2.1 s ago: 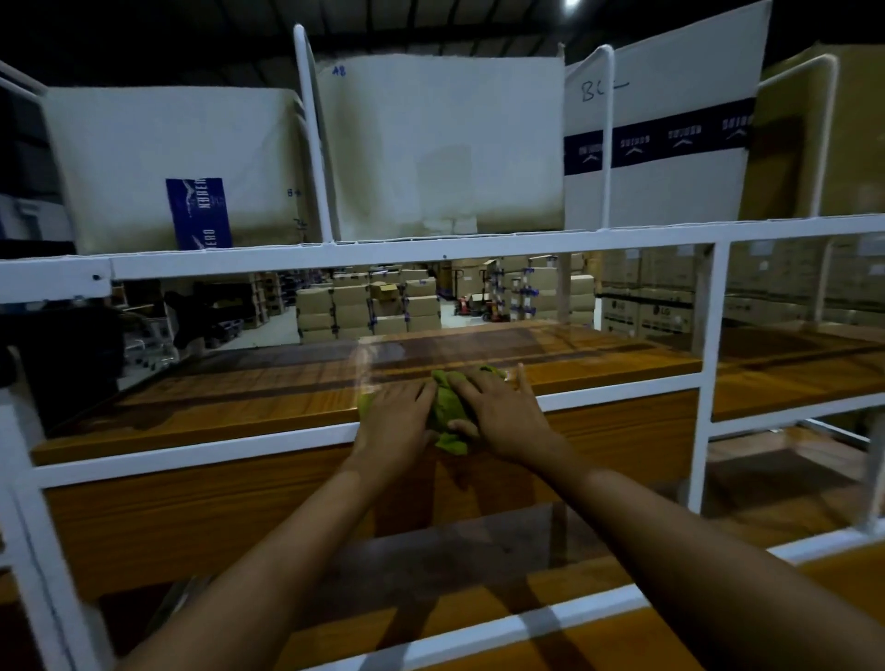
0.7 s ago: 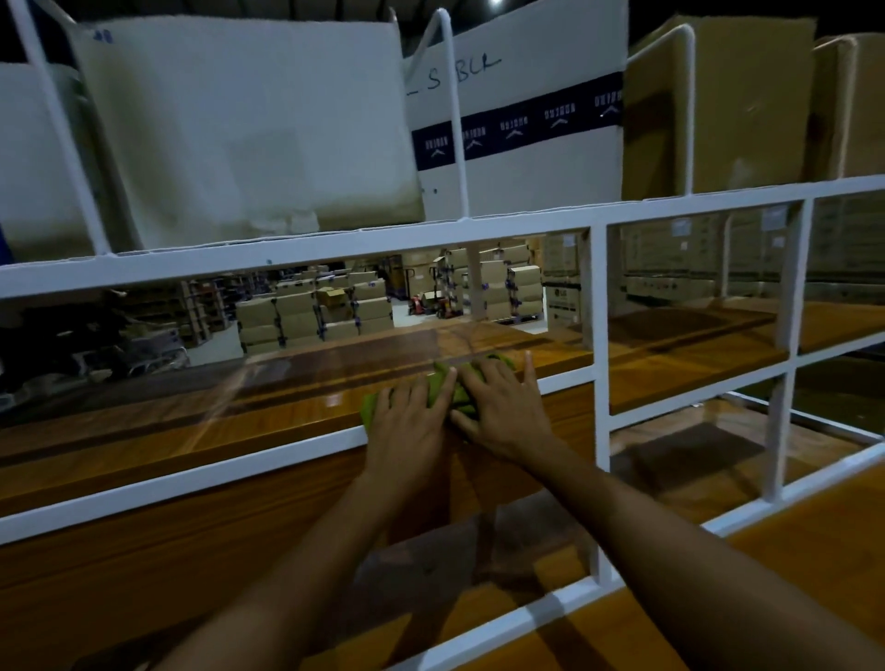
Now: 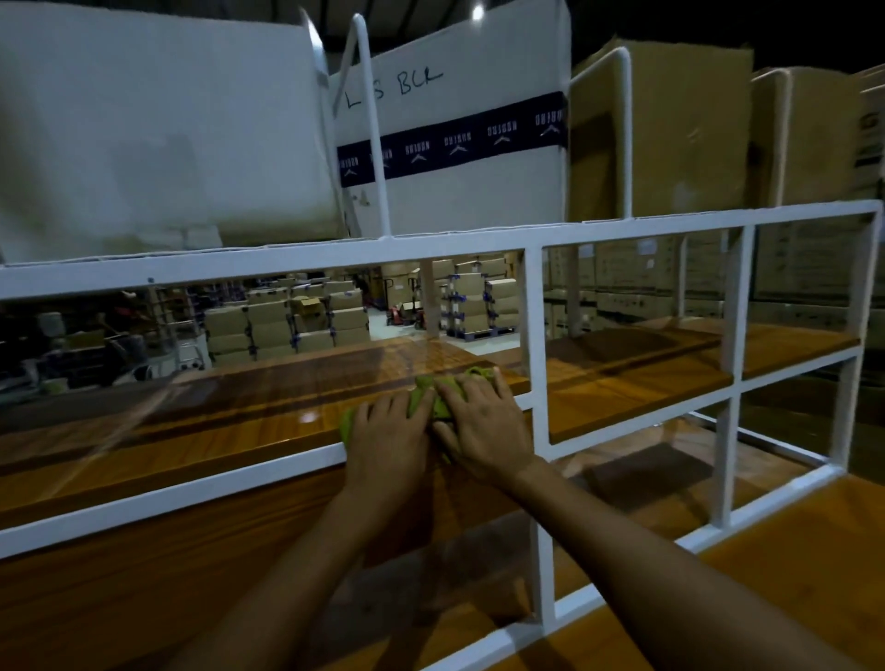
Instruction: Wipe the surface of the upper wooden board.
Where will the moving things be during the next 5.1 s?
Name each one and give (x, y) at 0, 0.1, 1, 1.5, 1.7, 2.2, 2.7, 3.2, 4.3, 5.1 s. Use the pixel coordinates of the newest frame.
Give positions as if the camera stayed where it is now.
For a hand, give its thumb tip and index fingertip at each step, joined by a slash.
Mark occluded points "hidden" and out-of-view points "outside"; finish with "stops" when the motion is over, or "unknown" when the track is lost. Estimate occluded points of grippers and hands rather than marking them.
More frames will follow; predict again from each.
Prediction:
green cloth: (430, 400) (445, 392) (450, 402) (505, 416) (514, 415) (533, 367) (534, 300) (536, 358) (592, 425) (588, 403)
left hand: (429, 433)/(431, 390) (451, 411)/(451, 372) (440, 442)/(445, 388) (499, 450)/(502, 406) (508, 448)/(510, 401) (525, 389)/(528, 353) (535, 319)/(536, 290) (531, 373)/(528, 339) (585, 452)/(588, 408) (601, 409)/(571, 398)
right hand: (436, 415)/(442, 380) (451, 404)/(457, 376) (449, 434)/(464, 379) (503, 443)/(531, 399) (516, 434)/(537, 388) (541, 366)/(531, 336) (538, 309)/(532, 282) (544, 358)/(537, 326) (611, 455)/(595, 408) (597, 417)/(588, 419)

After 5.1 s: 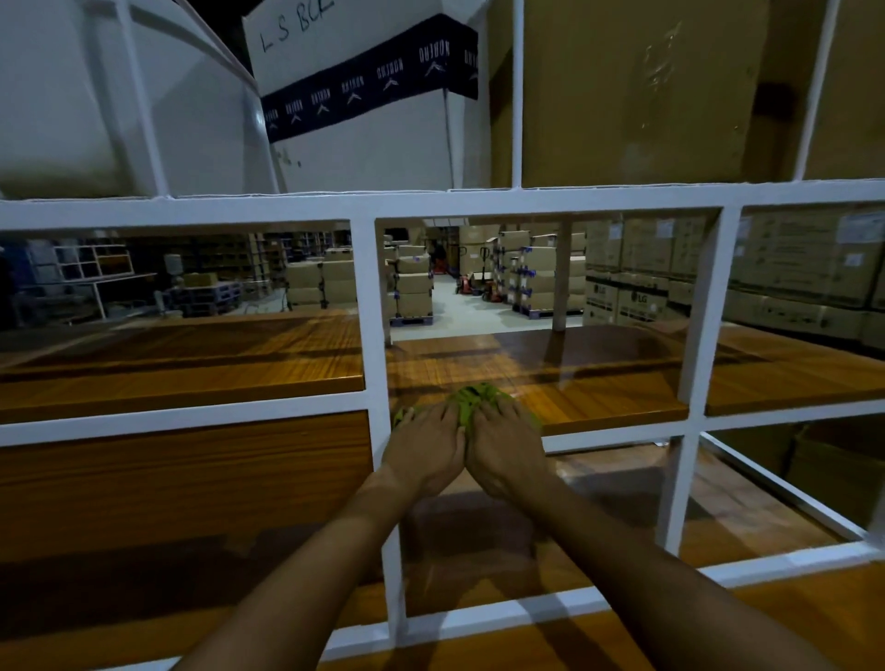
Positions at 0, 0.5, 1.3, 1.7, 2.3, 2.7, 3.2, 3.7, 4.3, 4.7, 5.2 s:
green cloth: (467, 412) (530, 410) (531, 410) (513, 411) (571, 407) (517, 411) (627, 405) (660, 416) (809, 435) (844, 419) (842, 446)
left hand: (465, 423)/(458, 403) (534, 421)/(522, 397) (538, 427)/(522, 397) (519, 432)/(501, 399) (578, 428)/(563, 394) (531, 432)/(513, 400) (637, 424)/(629, 401) (647, 428)/(656, 418) (777, 394)/(759, 417) (810, 380)/(834, 388) (770, 410)/(807, 394)
right hand: (465, 431)/(475, 429) (546, 412)/(546, 400) (552, 418)/(546, 401) (533, 428)/(521, 406) (586, 410)/(572, 406) (541, 425)/(529, 414) (649, 412)/(643, 422) (681, 437)/(679, 428) (846, 418)/(842, 424) (874, 386)/(850, 387) outside

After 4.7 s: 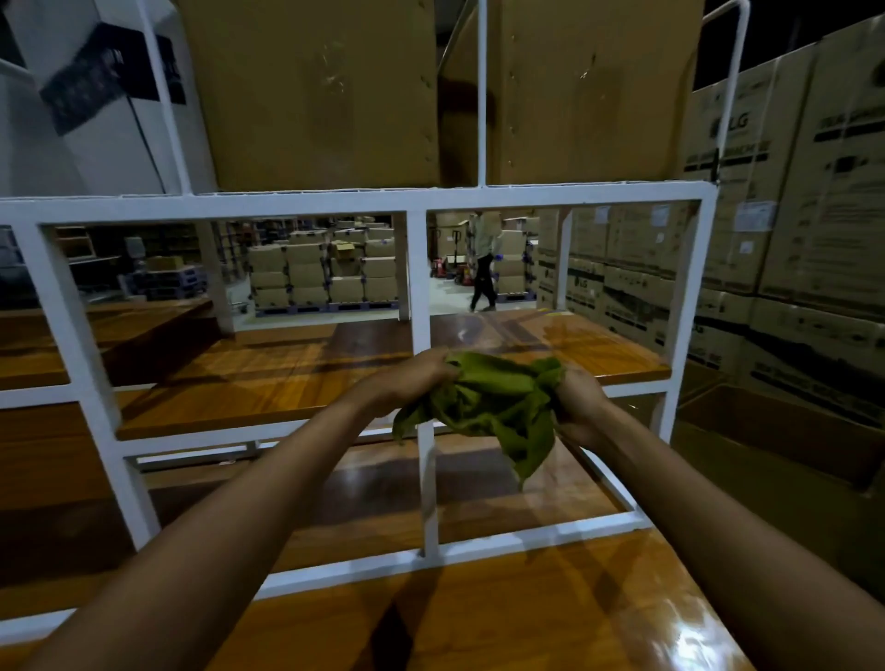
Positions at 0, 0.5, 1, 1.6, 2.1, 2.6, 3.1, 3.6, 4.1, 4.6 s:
green cloth: (491, 405) (480, 430) (519, 417) (525, 403) (498, 377) (555, 379) (570, 373) (586, 362) stops
left hand: (457, 371)/(459, 379) (430, 399)/(445, 384) (457, 372)/(458, 370) (482, 361)/(475, 336) (502, 374)/(490, 373) (560, 369)/(549, 364) (583, 368)/(570, 366) (592, 357)/(579, 355) (600, 349)/(592, 345) (602, 355)/(593, 354)
right hand: (536, 375)/(518, 377) (543, 395)/(537, 402) (589, 364)/(578, 372) (550, 354)/(553, 331) (499, 368)/(491, 377) (562, 362)/(551, 362) (582, 364)/(567, 356) (591, 357)/(582, 343) (594, 352)/(588, 339) (596, 357)/(586, 349)

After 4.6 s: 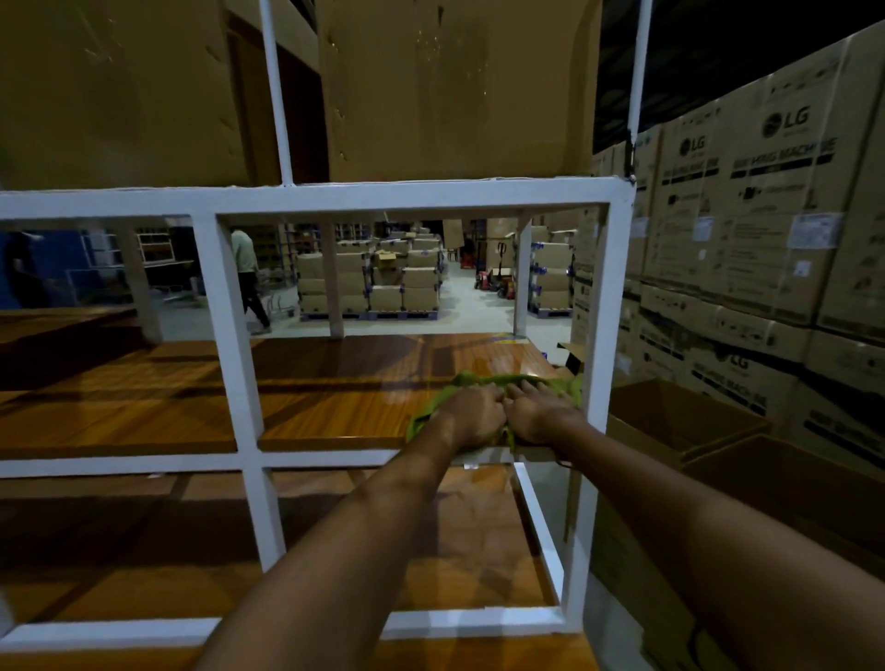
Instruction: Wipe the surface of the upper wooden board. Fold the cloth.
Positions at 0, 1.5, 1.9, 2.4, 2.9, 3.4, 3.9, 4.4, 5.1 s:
green cloth: (498, 407) (430, 437) (382, 438) (351, 440) (352, 463) outside outside outside outside
left hand: (503, 403)/(503, 398) (420, 447)/(427, 410) (368, 447)/(372, 410) (342, 446)/(355, 409) (298, 457)/(334, 441) (319, 590)/(335, 594) (372, 645)/(396, 639) (384, 527)/(403, 504) (339, 552)/(345, 553)
right hand: (500, 404)/(504, 391) (440, 437)/(442, 414) (382, 452)/(382, 421) (346, 420)/(367, 410) (376, 437)/(387, 454) (390, 658)/outside outside outside outside

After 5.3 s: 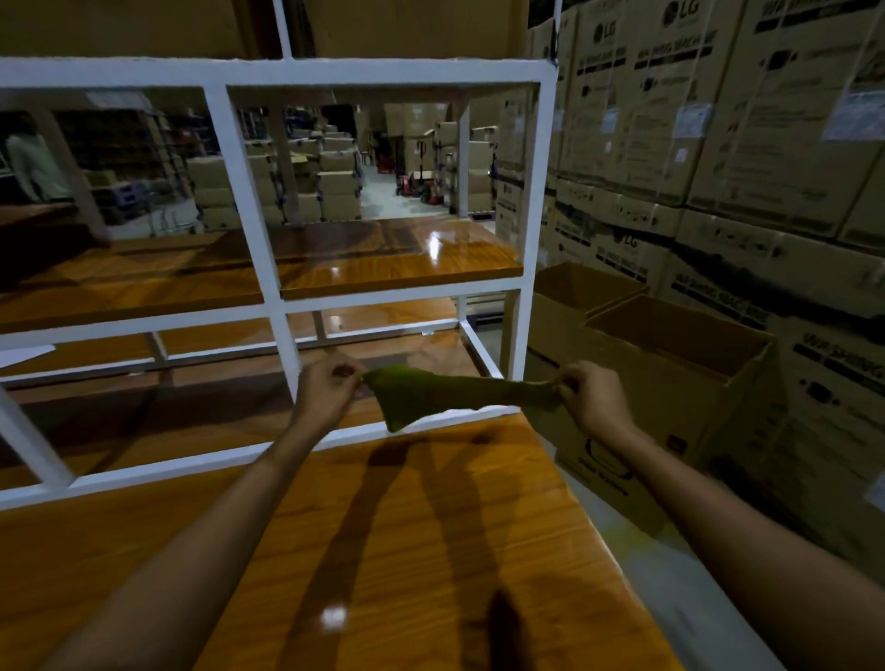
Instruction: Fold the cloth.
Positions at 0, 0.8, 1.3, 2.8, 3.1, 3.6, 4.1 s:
green cloth: (449, 394) (457, 535) (464, 499) (514, 511) (516, 513) (524, 515) (537, 508)
left hand: (357, 384)/(363, 380) (341, 562)/(350, 570) (365, 465)/(373, 466) (501, 471)/(506, 465) (542, 512)/(543, 505) (490, 523)/(491, 511) (532, 520)/(533, 496)
right hand: (561, 393)/(553, 396) (571, 585)/(567, 596) (563, 486)/(569, 493) (552, 519)/(562, 512) (564, 513)/(567, 532) (566, 525)/(575, 514) (557, 545)/(555, 519)

